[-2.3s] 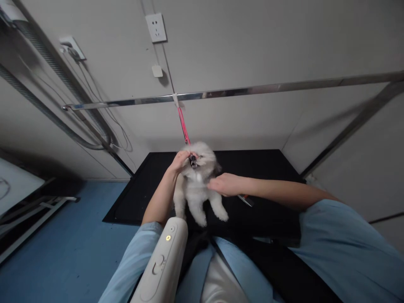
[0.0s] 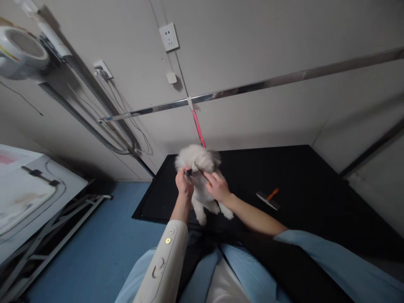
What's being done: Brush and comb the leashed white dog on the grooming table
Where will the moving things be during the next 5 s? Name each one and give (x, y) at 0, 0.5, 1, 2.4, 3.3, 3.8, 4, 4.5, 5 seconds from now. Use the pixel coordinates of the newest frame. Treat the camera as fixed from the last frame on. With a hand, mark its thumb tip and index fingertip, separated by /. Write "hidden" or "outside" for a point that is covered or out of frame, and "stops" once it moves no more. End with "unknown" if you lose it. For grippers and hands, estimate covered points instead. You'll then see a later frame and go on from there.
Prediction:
small white dog: (201, 174) (205, 176) (205, 182) (179, 177) (190, 182) (194, 180) stops
dark tail comb: (202, 172) (216, 168) (232, 163) (197, 163) (208, 173) (194, 186) (199, 181) (197, 184) (198, 184)
left hand: (182, 168)/(189, 170) (189, 170)/(194, 172) (184, 170)/(190, 173) (162, 174)/(168, 180) (175, 179)/(180, 188) (177, 181)/(182, 190) (178, 181)/(182, 190) (180, 184)/(185, 193) (183, 185)/(190, 191)
right hand: (211, 181)/(205, 173) (219, 176)/(215, 170) (226, 174)/(225, 166) (193, 178)/(192, 171) (206, 181)/(204, 177) (206, 189)/(199, 184) (208, 188)/(201, 183) stops

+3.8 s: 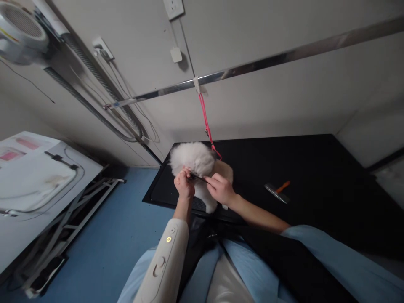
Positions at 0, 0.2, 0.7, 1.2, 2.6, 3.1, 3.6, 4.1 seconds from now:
small white dog: (199, 170) (200, 170) (200, 169) (200, 169) (194, 177) (197, 174) (201, 166) (206, 173)
dark tail comb: (199, 177) (205, 172) (203, 175) (203, 175) (248, 189) (248, 189) (248, 189) (253, 190)
left hand: (182, 170)/(188, 179) (183, 170)/(188, 180) (185, 173)/(190, 182) (188, 175)/(195, 180) (195, 192)/(201, 199) (179, 183)/(183, 184) (192, 166)/(194, 165) (196, 180)/(197, 177)

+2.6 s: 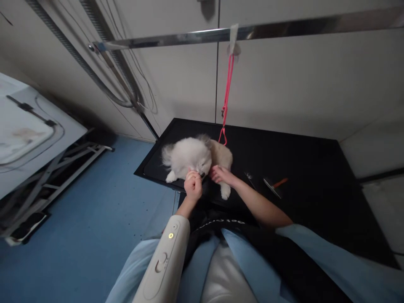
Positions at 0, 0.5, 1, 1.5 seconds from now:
small white dog: (198, 160) (200, 157) (206, 149) (209, 157)
left hand: (197, 176)/(202, 183) (180, 163)/(183, 165) (196, 148)/(198, 147) (197, 163)/(199, 159)

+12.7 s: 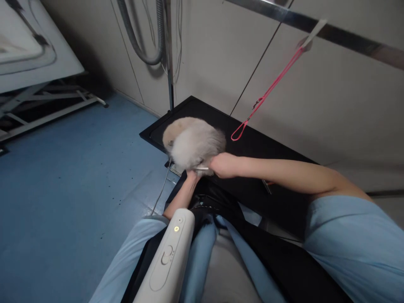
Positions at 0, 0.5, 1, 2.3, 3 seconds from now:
small white dog: hidden (192, 143) (193, 143) hidden (196, 108)
dark tail comb: (203, 168) (202, 166) (207, 164) (232, 159) (243, 164)
right hand: (216, 176)/(215, 176) (216, 172)/(215, 172) (218, 170)/(214, 168) (227, 166)/(223, 166) (241, 166)/(237, 170)

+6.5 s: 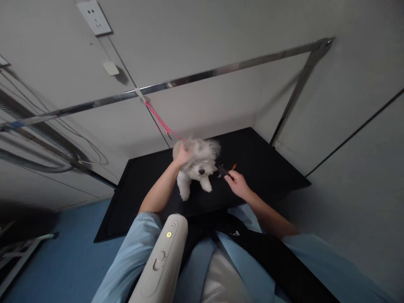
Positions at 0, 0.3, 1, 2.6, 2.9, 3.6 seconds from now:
small white dog: (195, 162) (199, 163) (208, 165) (212, 153) (209, 157) (192, 155)
dark tail comb: (223, 172) (202, 167) (225, 167) (247, 138) (232, 136) (214, 146)
right hand: (225, 176)/(225, 180) (213, 165)/(213, 167) (234, 158)/(237, 163) (242, 145)/(245, 135) (240, 142)/(235, 139) (217, 152)/(213, 149)

